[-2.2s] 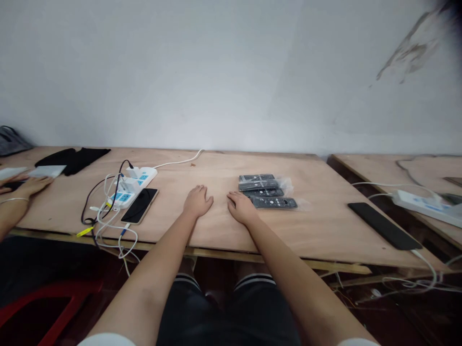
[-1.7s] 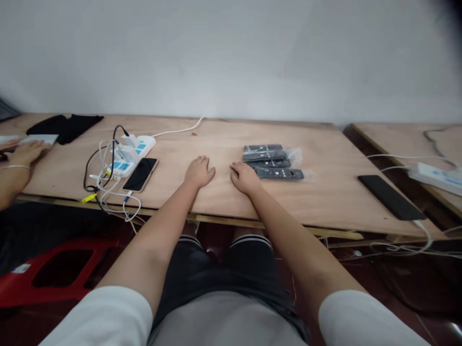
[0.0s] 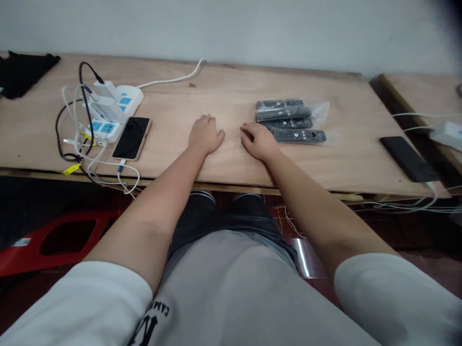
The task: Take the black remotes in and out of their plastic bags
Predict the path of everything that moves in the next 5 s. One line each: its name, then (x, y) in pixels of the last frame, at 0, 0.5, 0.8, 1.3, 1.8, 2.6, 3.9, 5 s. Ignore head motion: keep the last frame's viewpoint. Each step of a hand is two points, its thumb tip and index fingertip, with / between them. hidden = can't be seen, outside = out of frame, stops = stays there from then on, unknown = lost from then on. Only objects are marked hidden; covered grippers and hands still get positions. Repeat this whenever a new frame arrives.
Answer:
black remote: (297, 136) (297, 136) (298, 137) (302, 136) (287, 138) (238, 132) (224, 129) (227, 129)
clear plastic bag: (304, 136) (304, 136) (304, 137) (309, 136) (295, 138) (245, 132) (231, 129) (230, 129)
left hand: (224, 129)/(218, 118) (223, 131)/(218, 120) (222, 130)/(217, 121) (222, 131)/(216, 121) (222, 131)/(216, 121) (221, 123)/(219, 122) (208, 122)/(200, 121) (201, 122)/(198, 128)
right hand: (241, 136)/(239, 128) (244, 136)/(239, 127) (269, 136)/(263, 125) (290, 142)/(289, 124) (275, 145)/(269, 135) (225, 138)/(215, 126) (252, 128)/(258, 120) (252, 129)/(249, 127)

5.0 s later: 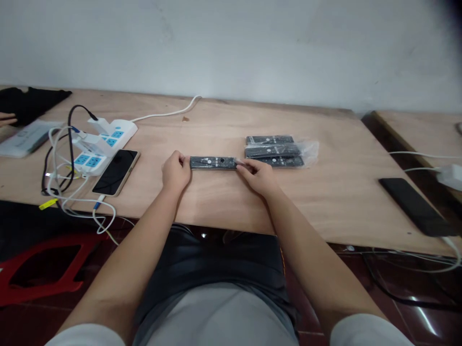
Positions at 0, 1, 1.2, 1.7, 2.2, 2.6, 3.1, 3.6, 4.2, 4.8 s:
clear plastic bag: (218, 163) (214, 164) (210, 163) (200, 159) (200, 162) (199, 161) (189, 158) (187, 158) (166, 158) (146, 107)
left hand: (188, 157)/(184, 163) (187, 157)/(184, 154) (184, 156)/(180, 151) (169, 151)/(164, 148) (205, 181)/(199, 167) (199, 179)/(194, 166) (195, 177)/(183, 156) (199, 180)/(194, 163) (187, 174)/(169, 151) (172, 145)/(149, 114)

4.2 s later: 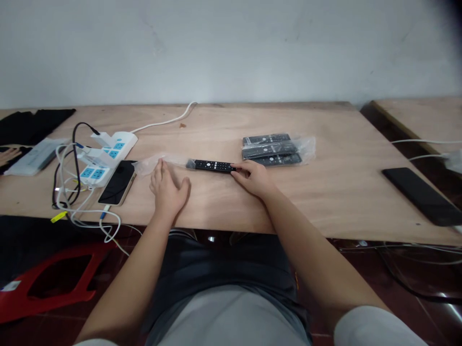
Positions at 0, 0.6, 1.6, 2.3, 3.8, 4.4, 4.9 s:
black remote: (211, 166) (211, 166) (211, 166) (203, 159) stops
black remote: (274, 160) (274, 160) (274, 160) (275, 161) (247, 168) (231, 176) (221, 174)
clear plastic bag: (165, 165) (143, 120) (157, 137) stops
clear plastic bag: (281, 160) (281, 160) (281, 160) (281, 160) (254, 168) (237, 174) (226, 173)
left hand: (186, 179)/(167, 158) (170, 152)/(146, 125) (202, 171)/(197, 161) (193, 165)/(187, 156) (198, 170)/(189, 175) stops
right hand: (233, 173)/(229, 167) (233, 172)/(229, 166) (235, 172)/(231, 164) (256, 167)/(250, 155) (240, 166)/(238, 163) (235, 185)/(225, 169) (230, 179)/(223, 166)

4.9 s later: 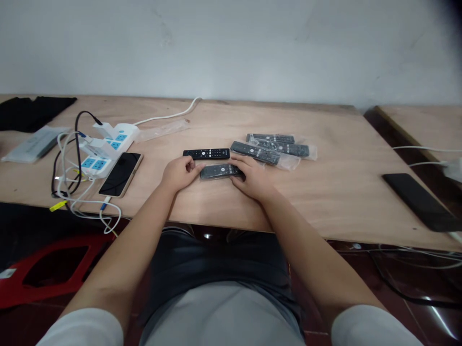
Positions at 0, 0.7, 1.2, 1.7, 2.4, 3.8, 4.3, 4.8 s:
black remote: (224, 171) (223, 167) (220, 166) (220, 167) (218, 165) (216, 164) (215, 165) (223, 161)
clear plastic bag: (230, 170) (229, 167) (226, 165) (225, 166) (223, 165) (220, 165) (217, 165) (206, 161)
left hand: (204, 165)/(192, 171) (202, 163)/(192, 170) (202, 163)/(189, 172) (204, 166)/(188, 173) (196, 159)/(187, 168) (194, 161)/(187, 167) (191, 160)/(185, 166) (176, 154)/(172, 161)
right hand: (233, 176)/(226, 163) (235, 174)/(231, 163) (241, 163)/(249, 160) (244, 162)/(250, 169) (244, 163)/(251, 170) (239, 168)/(238, 167) (239, 168)/(236, 167) (242, 165)/(245, 163)

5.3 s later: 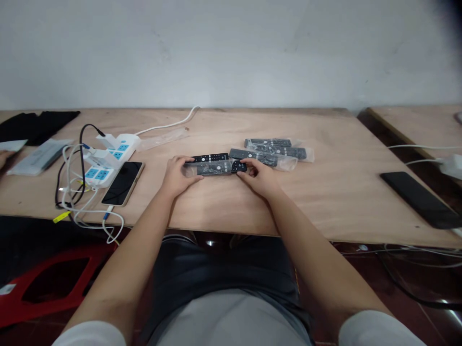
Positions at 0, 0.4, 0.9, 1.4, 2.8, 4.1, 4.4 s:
black remote in clear plastic bag: (253, 157) (253, 157) (253, 157) (253, 157) (253, 157) (238, 148) (227, 145)
black remote: (222, 167) (226, 165) (234, 163) (225, 166) (219, 167) (222, 162) (221, 158)
clear plastic bag: (206, 169) (205, 167) (196, 164) hidden (156, 141) stops
left hand: (202, 178)/(195, 161) (197, 171)/(192, 167) (184, 162)/(181, 163) unknown
right hand: (239, 173)/(240, 163) (244, 166)/(244, 159) (251, 161)/(252, 155) (243, 167)/(243, 160) (242, 170)/(239, 161) (252, 155)/(248, 142) (238, 152)/(234, 140)

